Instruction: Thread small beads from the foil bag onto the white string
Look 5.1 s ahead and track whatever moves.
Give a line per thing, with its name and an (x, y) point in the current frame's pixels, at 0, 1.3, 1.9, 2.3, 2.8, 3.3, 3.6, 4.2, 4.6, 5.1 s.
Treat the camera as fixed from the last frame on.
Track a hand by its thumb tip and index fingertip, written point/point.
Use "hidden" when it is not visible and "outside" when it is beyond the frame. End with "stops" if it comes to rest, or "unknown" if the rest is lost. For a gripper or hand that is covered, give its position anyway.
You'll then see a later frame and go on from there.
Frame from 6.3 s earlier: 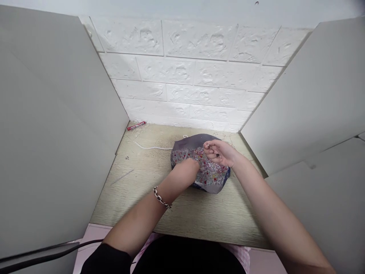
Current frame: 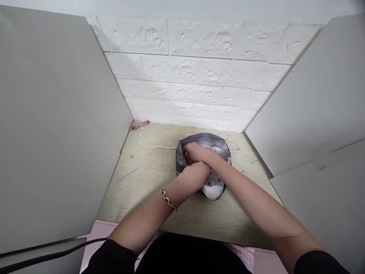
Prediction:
left hand: (203, 173)/(208, 169) (213, 147)/(213, 150) (218, 148)/(218, 148) (219, 148)/(218, 149) (217, 149)/(215, 148) (216, 151)/(215, 149) stops

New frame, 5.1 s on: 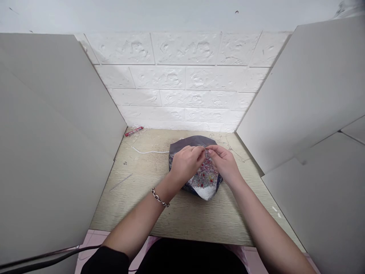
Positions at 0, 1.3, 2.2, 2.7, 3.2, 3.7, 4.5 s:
small translucent bead: (206, 148) (209, 150) (210, 149) (211, 149) (215, 152) (210, 150) (210, 150)
left hand: (204, 153)/(202, 154) (205, 155)/(208, 150) (207, 155)/(207, 151) (209, 156)/(211, 150) (208, 152)/(207, 156) (208, 151)/(207, 153) (208, 152)/(209, 154)
right hand: (209, 152)/(206, 150) (212, 149)/(210, 153) (212, 150)/(210, 151) (213, 149)/(212, 152) (218, 145)/(216, 156) (213, 151)/(211, 148) (212, 152)/(212, 149)

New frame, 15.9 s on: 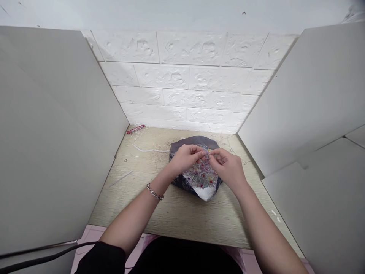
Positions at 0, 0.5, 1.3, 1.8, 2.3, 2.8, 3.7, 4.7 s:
left hand: (207, 153)/(206, 158) (205, 155)/(206, 158) (205, 156)/(206, 159) (204, 155)/(206, 158) (202, 153)/(203, 154) (207, 152)/(208, 158) (215, 164)/(216, 162) (209, 166)/(209, 167)
right hand: (211, 158)/(210, 158) (208, 158)/(208, 157) (209, 159)/(209, 159) (208, 159)/(208, 157) (211, 157)/(212, 157) (211, 156)/(211, 156) (222, 150)/(217, 148) (213, 150)/(205, 152)

